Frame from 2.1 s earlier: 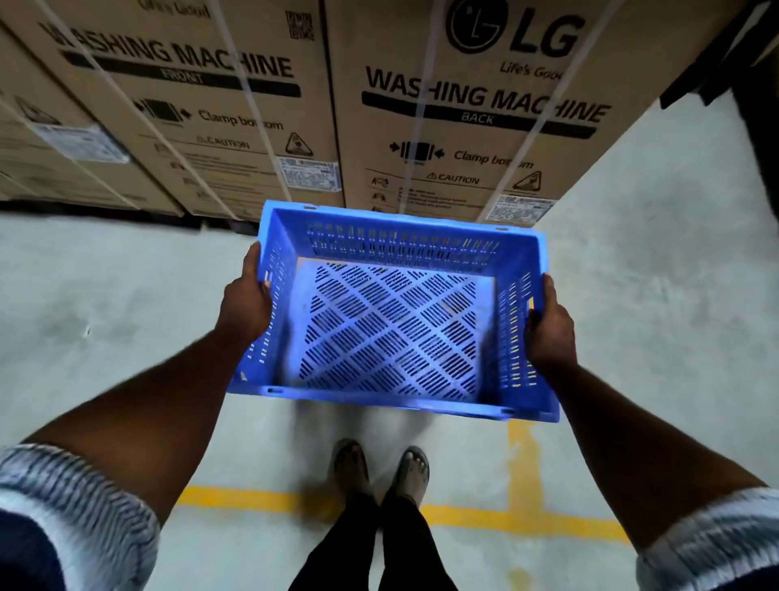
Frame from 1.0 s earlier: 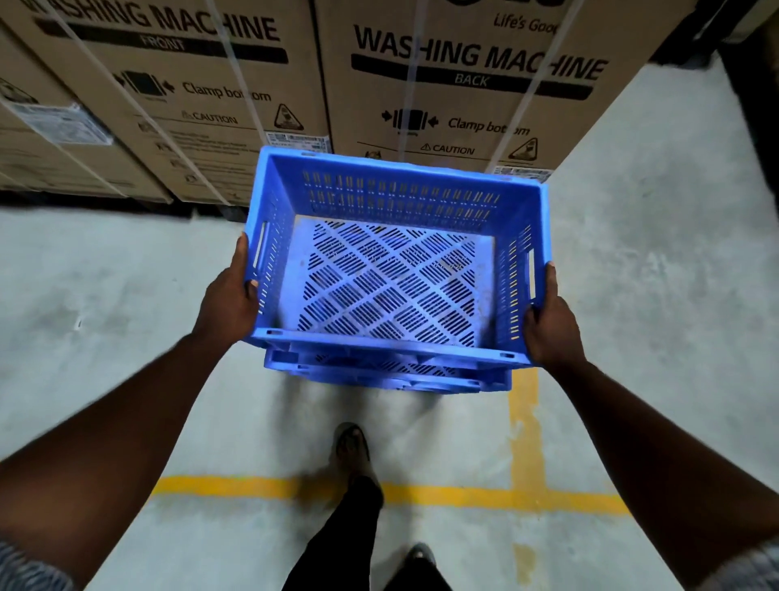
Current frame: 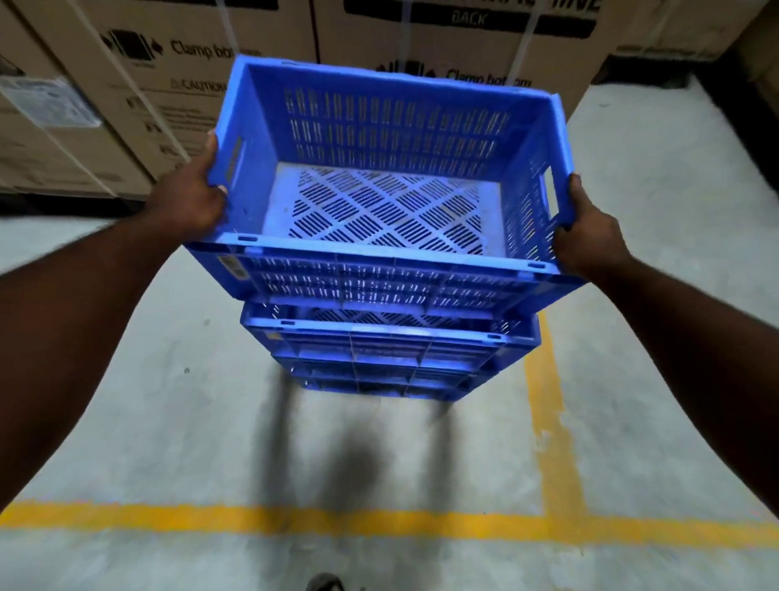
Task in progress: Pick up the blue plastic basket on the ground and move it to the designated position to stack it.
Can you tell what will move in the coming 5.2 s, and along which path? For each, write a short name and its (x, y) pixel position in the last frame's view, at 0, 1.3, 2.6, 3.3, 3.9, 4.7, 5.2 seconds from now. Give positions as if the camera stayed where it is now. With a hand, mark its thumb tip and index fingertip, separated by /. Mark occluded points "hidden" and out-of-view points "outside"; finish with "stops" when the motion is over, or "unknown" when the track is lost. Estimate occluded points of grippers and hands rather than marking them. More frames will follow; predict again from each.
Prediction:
blue plastic basket with lattice bottom: (387, 195) (391, 230) (398, 236) (392, 219) (396, 226) (398, 233) (397, 226)
left hand: (219, 186)/(211, 131) (207, 227)/(201, 207) (207, 217)/(206, 202) (243, 282)/(236, 287) (280, 322)/(253, 299) (282, 327)/(241, 322) (283, 316)/(240, 302)
right hand: (566, 229)/(579, 172) (584, 237)/(580, 220) (598, 246)/(601, 247) (541, 265)/(586, 258) (494, 353)/(547, 324) (503, 349)/(553, 326) (512, 327)/(553, 315)

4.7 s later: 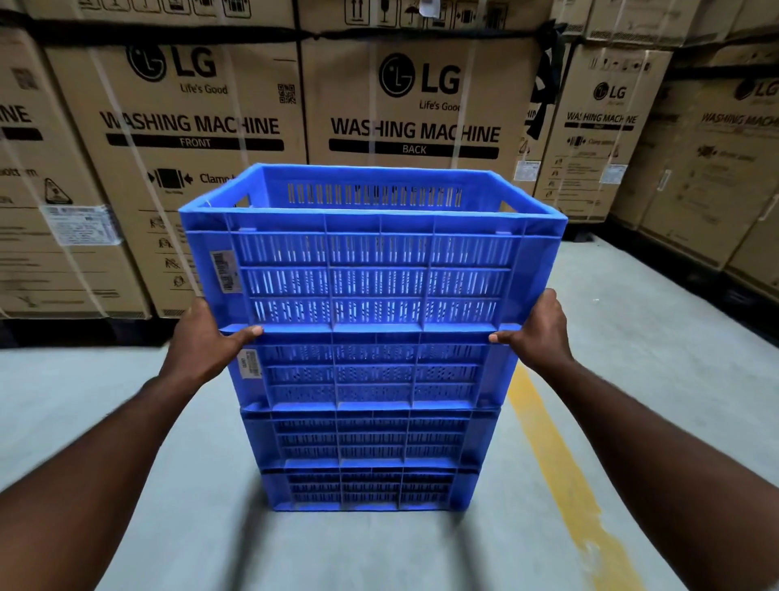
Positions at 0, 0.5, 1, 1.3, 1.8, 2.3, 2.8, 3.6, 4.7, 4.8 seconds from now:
left hand: (259, 328)/(216, 324) (262, 316)/(218, 309) (242, 255)/(184, 210) (247, 252)/(180, 211) (253, 248)/(229, 193) (288, 260)/(268, 201) (414, 218)/(393, 161) unknown
right hand: (488, 335)/(527, 302) (490, 309)/(525, 296) (506, 269)/(560, 205) (501, 275)/(518, 203) (504, 273)/(509, 202) (499, 287)/(515, 211) (673, 266)/(617, 193) unknown

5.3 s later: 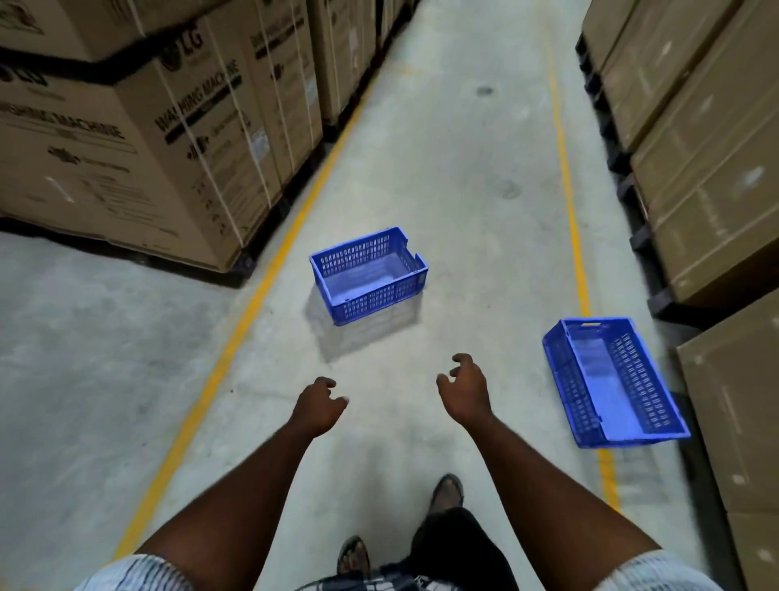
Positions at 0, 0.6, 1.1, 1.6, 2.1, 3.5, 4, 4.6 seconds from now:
blue plastic basket with broken handle: (369, 275) (369, 275) (369, 275) (369, 275) (369, 275) (361, 273) (359, 253) (366, 246)
left hand: (346, 401)/(332, 388) (369, 247)/(356, 246) (349, 207)/(339, 211) (342, 251)/(333, 253) (329, 274)/(316, 281) (319, 271)/(313, 281) (314, 256)/(309, 262) (317, 260)/(313, 266)
right hand: (442, 377)/(454, 362) (452, 220)/(456, 214) (424, 189)/(432, 191) (409, 225)/(416, 227) (403, 246)/(406, 244) (400, 241)/(402, 240) (406, 222)/(400, 215) (408, 203)/(403, 196)

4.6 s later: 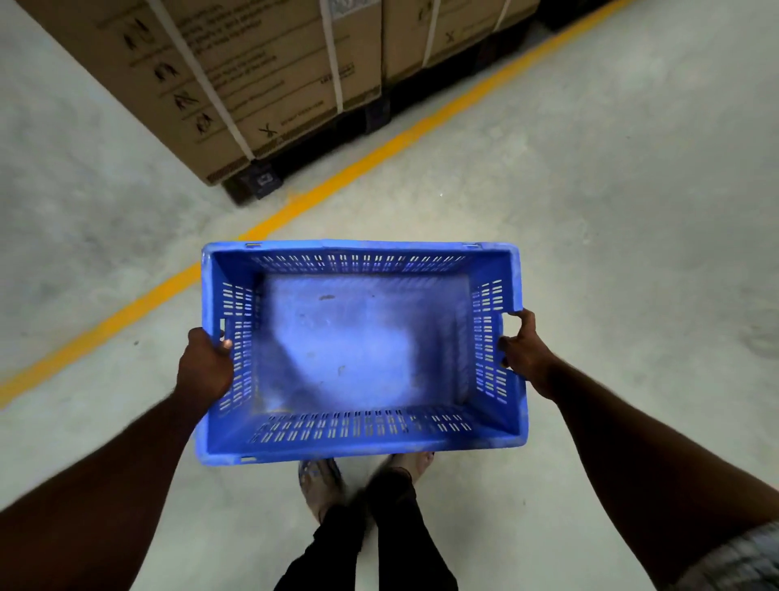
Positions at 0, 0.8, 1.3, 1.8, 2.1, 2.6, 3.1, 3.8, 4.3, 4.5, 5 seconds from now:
blue plastic basket with broken handle: (363, 350) outside outside outside outside outside hidden hidden hidden hidden hidden
left hand: (224, 343)/(210, 348) outside outside outside outside unknown
right hand: (503, 346)/(510, 318) outside/(265, 522) outside outside outside unknown

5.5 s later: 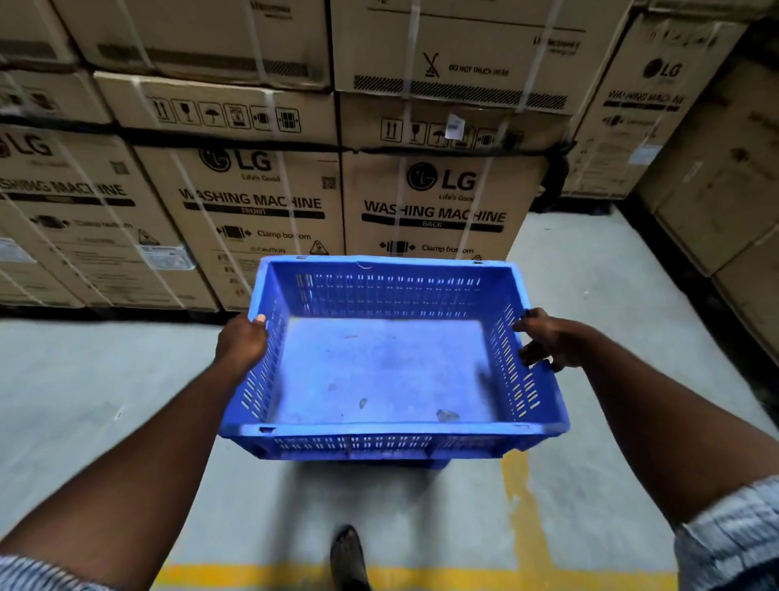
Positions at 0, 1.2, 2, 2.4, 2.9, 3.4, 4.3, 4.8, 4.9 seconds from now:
blue plastic basket with broken handle: (391, 357) (399, 288) (396, 294) (404, 291) (405, 282) (406, 280) (405, 273) (404, 291) (405, 293)
left hand: (260, 314)/(258, 330) (296, 252)/(286, 262) (295, 273)/(292, 274) (303, 269)/(297, 269) (292, 282)/(287, 280) (300, 268)/(292, 270) (297, 280)/(292, 276) (287, 311)/(288, 293) (287, 313)/(288, 294)
right hand: (516, 326)/(520, 323) (493, 267)/(505, 268) (512, 303)/(520, 301) (518, 302)/(522, 296) (517, 288)/(518, 282) (515, 292)/(526, 294) (517, 290)/(533, 293) (522, 307)/(531, 311) (523, 310)/(532, 312)

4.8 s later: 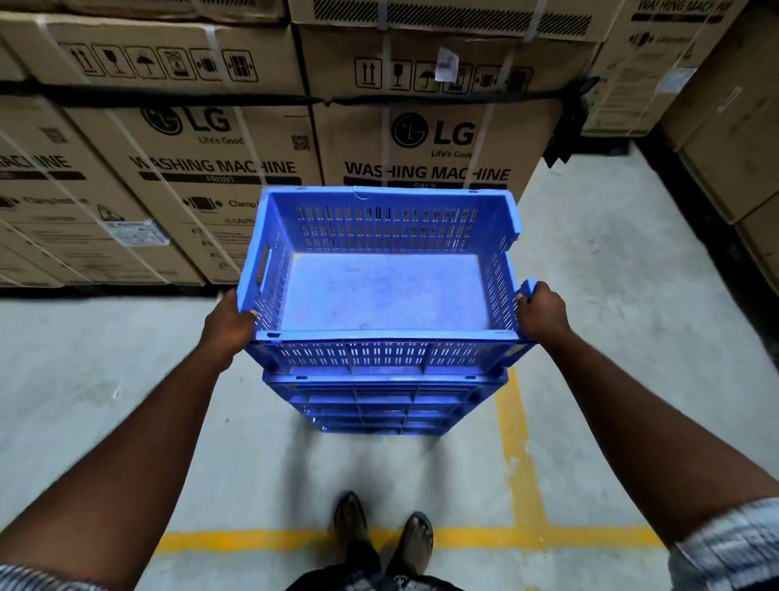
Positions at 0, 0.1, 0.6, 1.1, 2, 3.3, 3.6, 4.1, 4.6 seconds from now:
blue plastic basket with broken handle: (385, 284) (386, 286) (390, 295) (389, 290) (393, 298) hidden hidden hidden hidden
left hand: (249, 314)/(252, 291) (249, 317)/(251, 293) (240, 331)/(234, 293) (312, 327)/(301, 314) (357, 379)/(342, 340) outside outside unknown
right hand: (524, 297)/(534, 299) (525, 299)/(535, 301) (524, 311)/(538, 310) (471, 341)/(483, 332) (466, 395)/(487, 345) outside unknown

